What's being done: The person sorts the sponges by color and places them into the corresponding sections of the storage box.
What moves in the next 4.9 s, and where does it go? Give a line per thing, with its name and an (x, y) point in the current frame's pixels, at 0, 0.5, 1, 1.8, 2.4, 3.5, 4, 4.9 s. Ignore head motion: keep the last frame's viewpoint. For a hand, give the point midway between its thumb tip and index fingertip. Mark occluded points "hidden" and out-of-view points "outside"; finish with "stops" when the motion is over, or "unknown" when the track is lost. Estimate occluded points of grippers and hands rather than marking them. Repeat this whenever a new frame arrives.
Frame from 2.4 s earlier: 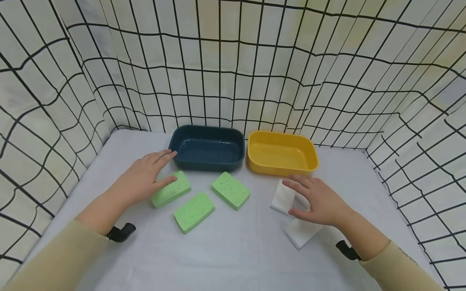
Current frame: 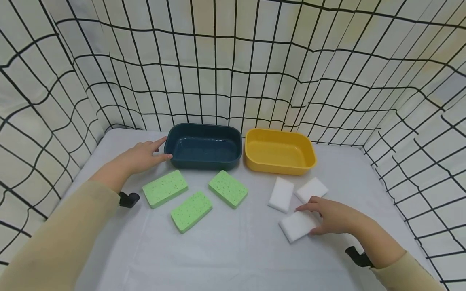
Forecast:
white sponge: (298, 226) (296, 220) (291, 210) (280, 205) (268, 190) (220, 145) (203, 146) (197, 150)
right hand: (293, 223) (291, 218) (286, 210) (276, 205) (265, 191) (219, 146) (201, 145) (198, 146)

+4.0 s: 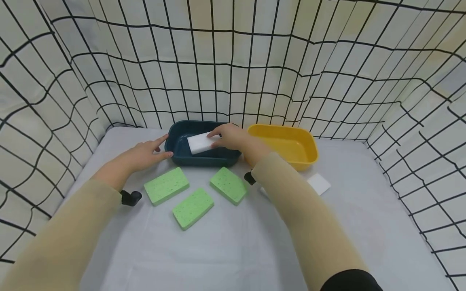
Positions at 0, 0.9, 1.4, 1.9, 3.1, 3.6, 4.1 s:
right hand: (201, 142) (198, 144) (201, 139) (211, 144) (299, 180) (307, 183) (307, 185)

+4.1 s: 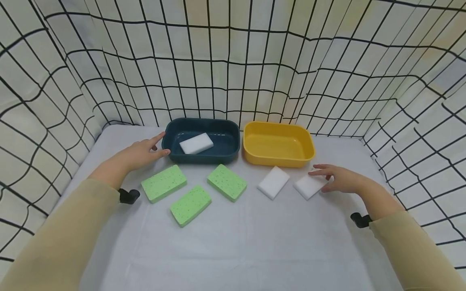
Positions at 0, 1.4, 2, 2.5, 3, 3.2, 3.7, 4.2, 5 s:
white sponge: (310, 184) (310, 179) (305, 174) (289, 164) (254, 148) (239, 143) (219, 138) (214, 143) (217, 146)
right hand: (304, 182) (306, 179) (303, 176) (287, 167) (254, 150) (239, 145) (218, 138) (211, 142) (215, 142)

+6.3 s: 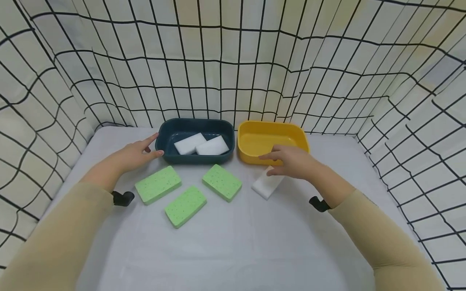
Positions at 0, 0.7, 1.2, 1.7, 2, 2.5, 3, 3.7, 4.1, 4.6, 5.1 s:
white sponge: (267, 184) (267, 184) (267, 184) (266, 183) (267, 183) (266, 185) (267, 187) (269, 185) (273, 181) (271, 176) (261, 169)
right hand: (254, 168) (269, 177) (263, 182) (261, 181) (261, 180) (260, 185) (264, 184) (269, 183) (272, 182) (272, 179) (263, 172)

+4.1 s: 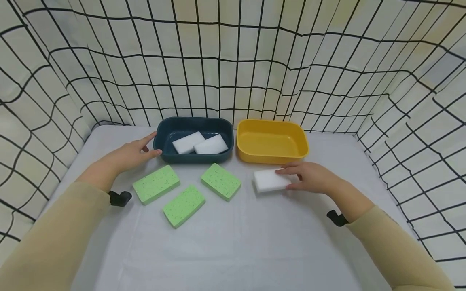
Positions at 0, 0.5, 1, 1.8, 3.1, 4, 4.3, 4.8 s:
white sponge: (272, 180) (271, 175) (261, 168) (220, 144) (185, 140) stops
right hand: (271, 181) (271, 178) (262, 171) (222, 146) (186, 135) (200, 130) (218, 135) (261, 144)

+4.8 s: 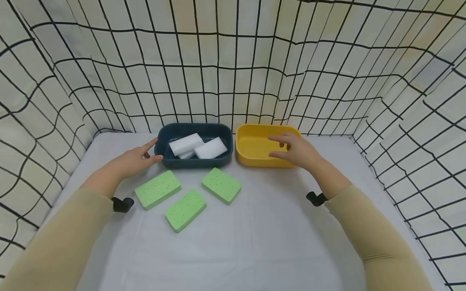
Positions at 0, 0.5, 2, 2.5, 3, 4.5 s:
left hand: (153, 147) (152, 147) (152, 147) (153, 147) (152, 147) (174, 200)
right hand: (260, 148) (288, 149) (291, 146) stops

